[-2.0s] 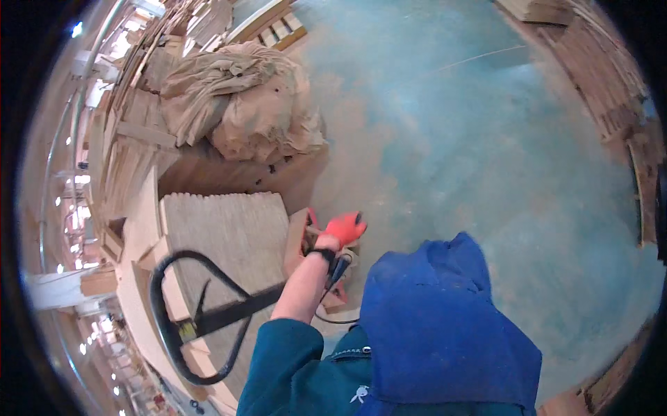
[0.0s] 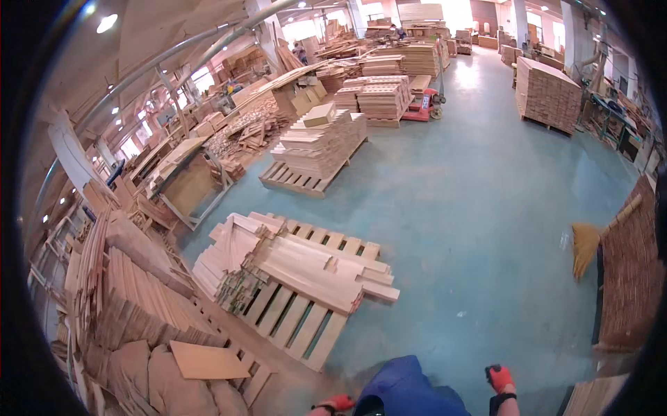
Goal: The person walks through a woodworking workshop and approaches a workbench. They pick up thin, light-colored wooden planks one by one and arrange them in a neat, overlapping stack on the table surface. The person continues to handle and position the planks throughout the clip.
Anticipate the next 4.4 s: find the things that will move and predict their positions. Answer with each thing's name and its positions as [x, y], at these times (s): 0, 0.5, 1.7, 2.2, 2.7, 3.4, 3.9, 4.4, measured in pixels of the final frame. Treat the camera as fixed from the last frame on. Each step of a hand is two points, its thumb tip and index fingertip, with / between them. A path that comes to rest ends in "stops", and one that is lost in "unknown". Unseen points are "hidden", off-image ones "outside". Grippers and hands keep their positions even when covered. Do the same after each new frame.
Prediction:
left hand: [351, 402]/[346, 400] [399, 291]/[390, 293] [323, 210]/[323, 221] [292, 204]/[295, 214] [228, 187]/[228, 194] [185, 183]/[183, 189] [160, 171]/[155, 172] [159, 181]/[152, 182]
right hand: [489, 370]/[488, 374] [497, 287]/[499, 294] [360, 165]/[365, 166] [282, 154]/[284, 156] [280, 162]/[285, 163] [217, 167]/[221, 168] [200, 164]/[202, 166] [178, 159]/[178, 160]

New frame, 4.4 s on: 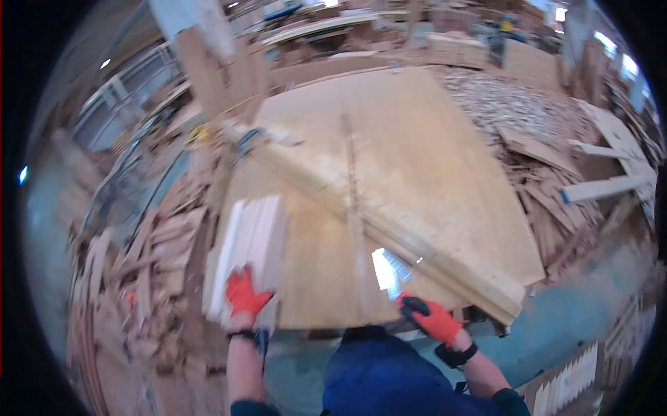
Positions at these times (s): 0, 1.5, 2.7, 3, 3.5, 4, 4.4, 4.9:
pale wooden plank: hidden [433, 181] [382, 188] [378, 186] [383, 187] [394, 196] [391, 204] [396, 237]
sliding wooden saw tabletop with diagonal fence: [356, 187] [356, 187] [356, 187] [350, 181] [353, 185] [351, 180] [348, 179] [352, 228]
left hand: [273, 294]/[245, 267] [323, 242]/[308, 227] [323, 235]/[308, 221] [323, 234]/[309, 219] [323, 235]/[310, 222] [325, 241]/[312, 227] [320, 248]/[306, 234] [322, 295]/[309, 280]
right hand: [408, 315]/[403, 302] [452, 194]/[450, 179] [400, 205]/[403, 190] [396, 201]/[402, 189] [396, 203]/[403, 192] [396, 207]/[404, 196] [390, 213]/[400, 203] [411, 251]/[422, 242]

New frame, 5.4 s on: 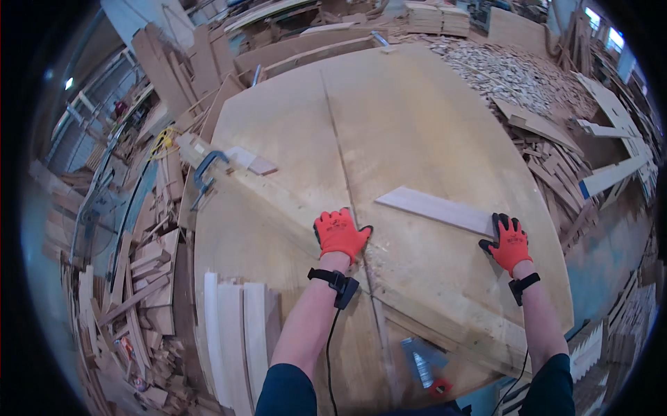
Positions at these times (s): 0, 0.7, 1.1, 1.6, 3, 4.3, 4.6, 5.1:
pale wooden plank: [446, 212] [474, 245] [388, 238] [329, 218] [326, 212] [323, 215] [321, 220] [318, 230]
sliding wooden saw tabletop with diagonal fence: [354, 216] [360, 241] [360, 241] [360, 241] [357, 248] [356, 254] stops
left hand: [362, 230]/[345, 216] [515, 209]/[507, 166] [356, 289]/[345, 262] [330, 243]/[321, 222] [326, 232]/[321, 217] [327, 239]/[321, 224] [325, 243]/[319, 227] [321, 249]/[312, 235]
right hand: [485, 247]/[495, 218] [495, 307]/[508, 276] [440, 286]/[444, 253] [388, 253]/[380, 234] [409, 320]/[420, 298] [411, 320]/[418, 301] [404, 322]/[418, 303] [375, 275]/[390, 261]

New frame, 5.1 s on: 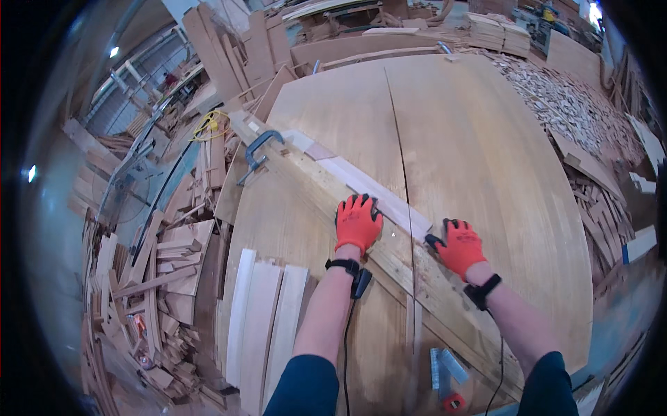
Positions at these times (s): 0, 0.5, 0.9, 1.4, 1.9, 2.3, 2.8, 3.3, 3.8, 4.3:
pale wooden plank: [377, 194] [384, 205] [400, 210] [387, 209] [513, 213] [578, 215] [576, 222] stops
pinkish wooden plank: [258, 335] [258, 335] [258, 335] [258, 335] [262, 386] [242, 371] [550, 280] [502, 277] [483, 274] [475, 268]
sliding wooden saw tabletop with diagonal fence: [410, 224] [434, 232] [453, 240] [446, 258] [446, 258] [446, 258] [446, 258] [446, 258] [446, 258] [439, 253]
left hand: [378, 215]/[370, 200] [397, 236]/[387, 216] [426, 259]/[409, 236] [325, 372]/[273, 341] [285, 380]/[250, 354] [254, 375]/[224, 348] [574, 208]/[529, 157] [388, 321]/[364, 293] [389, 313]/[365, 287] [386, 301]/[361, 276]
right hand: [433, 243]/[447, 231] [476, 291]/[478, 275] [462, 233]/[471, 204] [427, 251]/[438, 220] [540, 265]/[552, 236] [582, 262]/[595, 247] [508, 355]/[491, 284] [519, 314]/[529, 277] [505, 310]/[514, 281] [497, 302]/[505, 276]

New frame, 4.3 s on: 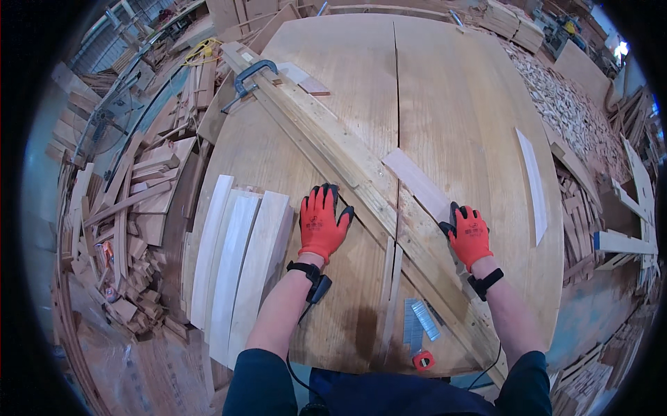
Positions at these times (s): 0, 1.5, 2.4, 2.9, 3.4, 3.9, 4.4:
pinkish wooden plank: [429, 193] [438, 218] [431, 266] [452, 310] [453, 324] [414, 295] [365, 276]
sliding wooden saw tabletop with diagonal fence: [398, 175] [401, 174] [389, 243] [384, 284] [382, 296] stops
left hand: [348, 212]/[329, 188] [351, 221]/[334, 198] [333, 268]/[317, 248] [378, 278]/[361, 256] [479, 359]/[494, 342] [369, 301]/[366, 279] [351, 265]/[348, 245]
right hand: [449, 233]/[458, 211] [439, 230]/[451, 217] [440, 280]/[456, 271] [464, 351]/[485, 331] [463, 360]/[488, 344] [438, 338]/[458, 322] [413, 309]/[417, 290]

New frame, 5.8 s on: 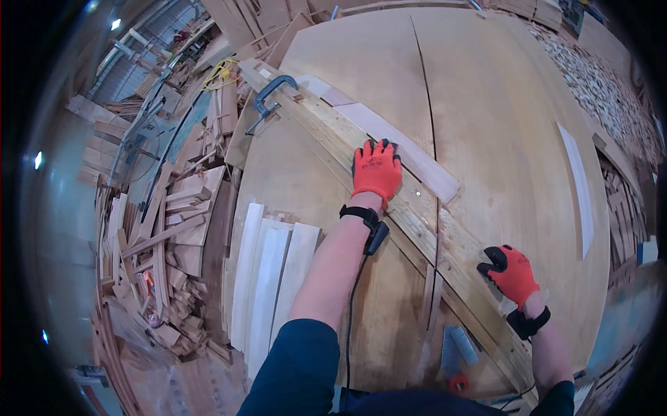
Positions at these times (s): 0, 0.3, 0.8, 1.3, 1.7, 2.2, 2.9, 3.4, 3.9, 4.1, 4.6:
pinkish wooden plank: [401, 149] [405, 153] [401, 156] [401, 159] [390, 186] [377, 245] [364, 268] [353, 264] [348, 249] [383, 261] [501, 317]
sliding wooden saw tabletop with diagonal fence: [436, 182] [433, 196] [428, 210] [427, 214] [417, 221] [396, 292] [384, 319] [384, 317] [377, 322] [385, 327] [385, 327]
left hand: [397, 159]/[389, 145] [401, 165]/[395, 149] [401, 173]/[396, 153] [400, 175]/[394, 156] [388, 200]/[383, 182] [372, 255]/[367, 236] [360, 283]/[354, 263] [361, 284]/[355, 266] [352, 309]/[348, 291] [314, 333]/[298, 309] [276, 348]/[250, 326]
right hand: [485, 266]/[491, 256] [471, 281]/[482, 273] [459, 287]/[468, 281] [458, 288]/[467, 283] [444, 307]/[456, 297] [423, 352]/[431, 347] [395, 317]/[412, 305] [493, 302]/[492, 294] [375, 292]/[391, 271] [405, 310]/[423, 286] [483, 364]/[508, 348]

